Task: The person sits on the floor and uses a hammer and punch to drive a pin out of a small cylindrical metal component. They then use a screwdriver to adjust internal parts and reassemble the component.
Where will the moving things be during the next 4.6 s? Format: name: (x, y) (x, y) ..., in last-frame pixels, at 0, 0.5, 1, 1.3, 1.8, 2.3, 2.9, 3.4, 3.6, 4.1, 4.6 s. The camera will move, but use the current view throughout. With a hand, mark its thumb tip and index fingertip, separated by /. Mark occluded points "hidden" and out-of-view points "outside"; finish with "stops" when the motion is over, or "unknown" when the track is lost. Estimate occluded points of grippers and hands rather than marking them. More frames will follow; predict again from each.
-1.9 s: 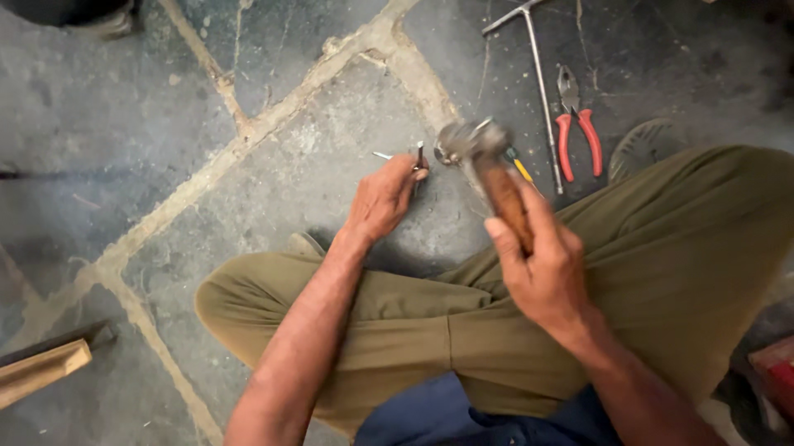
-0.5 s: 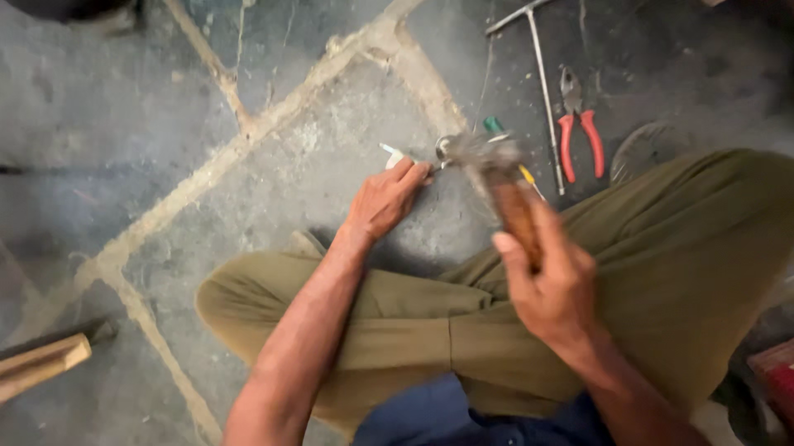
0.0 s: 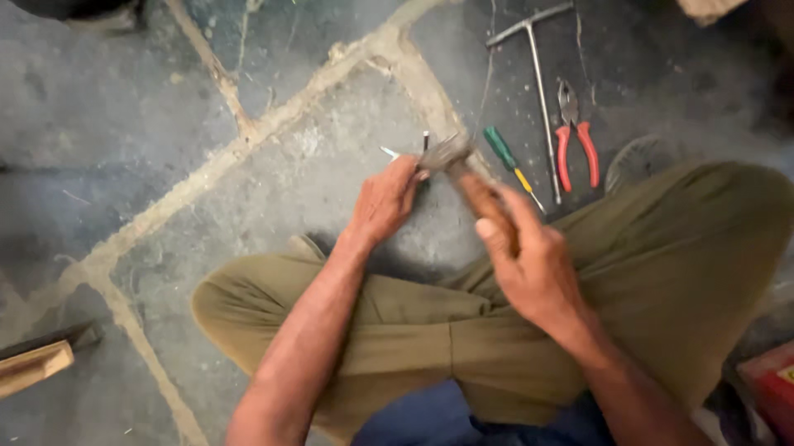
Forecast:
ball-peen hammer with wooden handle: (486, 204) (513, 113) (506, 137) stops
thin steel punch: (424, 150) (424, 146) (471, 142) (484, 140) (469, 154) (480, 153) (459, 162) (441, 189) (431, 208) (432, 198) (441, 172)
cylindrical metal component: (407, 167) (411, 155) (421, 166) (415, 163) (430, 176) (436, 183) (427, 191) (425, 200) (428, 184) (414, 205) (406, 190)
left hand: (418, 177)/(419, 160) (426, 162)/(425, 152) (419, 196)/(432, 151) (429, 189)/(416, 143) (438, 202)/(433, 154) (440, 201)/(442, 159) (441, 218)/(429, 171) (431, 224)/(422, 180) (437, 198)/(424, 154) (426, 223)/(411, 179) (413, 209)/(419, 158)
right hand: (483, 227)/(500, 190) (503, 128)/(520, 88) (476, 127)/(475, 130) (493, 128)/(485, 131) (477, 148)/(473, 143) (483, 143)/(481, 149) (470, 154)/(462, 155) (437, 197)/(440, 186) (435, 212)/(435, 203) (433, 206)/(435, 195) (444, 172)/(438, 166)

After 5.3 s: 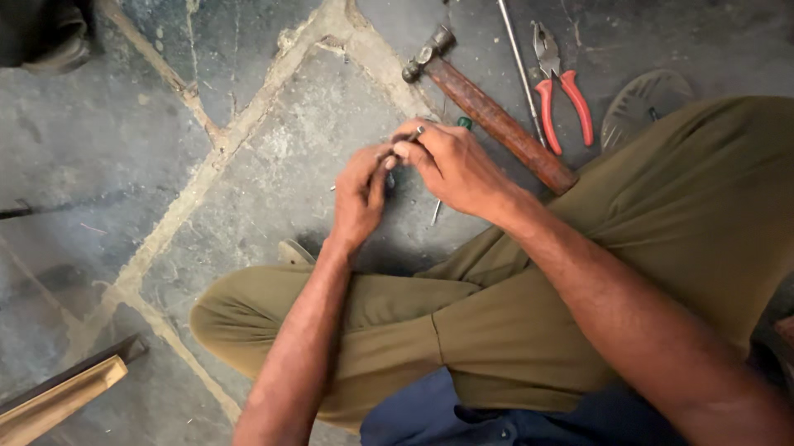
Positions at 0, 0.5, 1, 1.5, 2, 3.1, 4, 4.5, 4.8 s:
ball-peen hammer with wooden handle: (485, 113) (477, 105) (497, 95) (527, 154) (523, 146) (520, 136) (460, 179) (462, 184) (542, 125)
thin steel punch: (404, 141) (370, 132) (399, 143) (400, 149) (396, 147) (378, 161) (390, 155) stops
left hand: (389, 162)/(393, 147) (374, 153)/(382, 143) (385, 160)/(391, 151) (388, 164)/(393, 155) (380, 163)/(384, 155) (377, 169)/(391, 161) (383, 169)/(388, 156) (376, 169)/(382, 157) (380, 170)/(384, 161)
right hand: (402, 145)/(398, 138) (449, 126)/(475, 82) (477, 109)/(496, 55) (501, 179)/(545, 102) (483, 176)/(509, 105) (495, 165)/(521, 101) (442, 195)/(457, 121) (446, 187)/(458, 121) (522, 163)/(554, 74)

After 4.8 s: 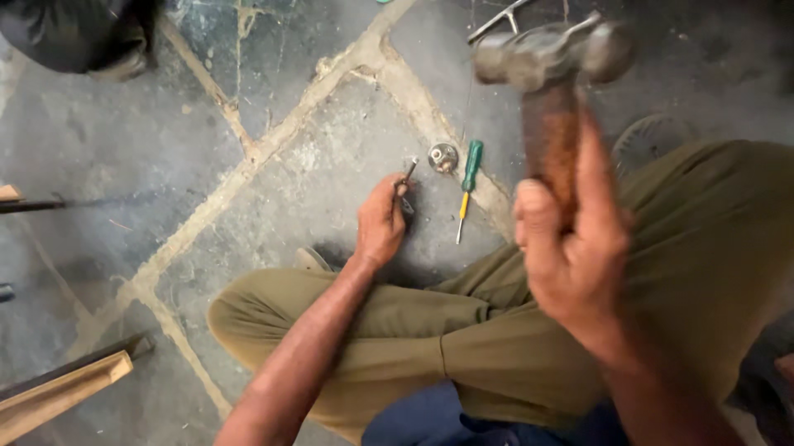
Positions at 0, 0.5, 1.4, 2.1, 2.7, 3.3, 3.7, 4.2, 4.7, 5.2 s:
ball-peen hammer with wooden handle: (555, 149) (540, 161) (526, 167) (506, 174) (518, 119) (487, 146) stops
thin steel punch: (406, 177) (367, 161) (403, 183) (420, 170) (431, 171) (462, 172) (528, 138) (464, 191) (448, 190) (451, 184)
cylindrical metal component: (402, 204) (402, 205) (418, 212) (413, 203) (409, 193) (408, 199) (400, 188) (411, 203) (432, 190) (398, 179)
left hand: (398, 189)/(402, 181) (381, 174)/(391, 174) (407, 195)/(414, 186) (410, 185)/(415, 169) (417, 186)/(416, 177) (430, 212)/(407, 167) (426, 212)/(396, 151) (410, 224)/(416, 160) (438, 211)/(431, 164) (403, 199)/(394, 146)
right hand: (535, 183)/(566, 108) (523, 159)/(539, 109) (509, 170)/(529, 123) (491, 190)/(511, 133) (503, 141)/(530, 87) (474, 163)/(466, 161) (557, 104)/(537, 125) (482, 190)/(476, 181) (453, 193)/(449, 185) (448, 182)/(449, 178)

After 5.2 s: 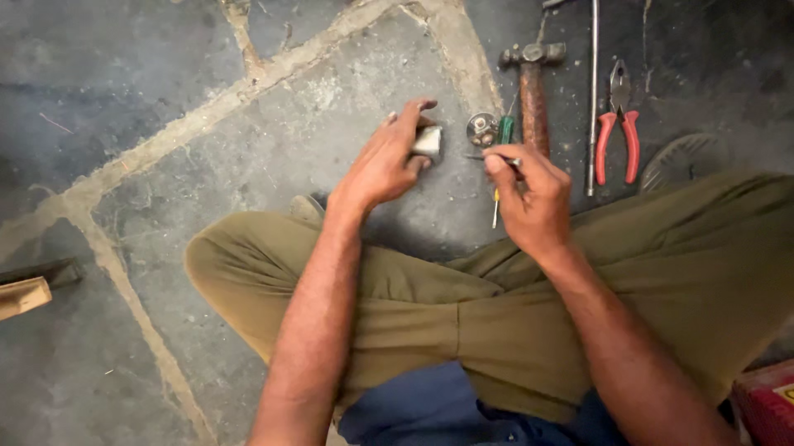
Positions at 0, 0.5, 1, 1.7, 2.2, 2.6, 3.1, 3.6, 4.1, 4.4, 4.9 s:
ball-peen hammer with wooden handle: (535, 125) (535, 125) (535, 125) (554, 133) (530, 177) (518, 173) (573, 164) (542, 104) (545, 127) stops
thin steel punch: (494, 159) (464, 130) (447, 122) (449, 119) (459, 123) (452, 123) (451, 124) (449, 135) (445, 168) (452, 164) (475, 175)
cylindrical metal component: (427, 141) (425, 136) (431, 141) hidden hidden hidden hidden hidden (428, 146) (440, 156) (445, 181)
left hand: (425, 164)/(433, 104) (422, 160)/(432, 113) (433, 138)/(445, 116) (445, 132)/(450, 116) (451, 136)/(454, 120) (449, 137)/(452, 122) (448, 136)/(452, 123) (428, 158)/(436, 114) (432, 161)/(427, 125) (452, 173)/(439, 135) (444, 202)/(448, 161)
right hand: (492, 155)/(492, 152) (457, 129)/(457, 129) (445, 115)/(446, 110) (565, 105)/(547, 110) (513, 177)/(550, 105) (508, 191)/(533, 131) (529, 190)/(582, 116) (527, 114)/(545, 57) (449, 192)/(461, 187) (456, 182)/(464, 171) (486, 189)/(487, 178)

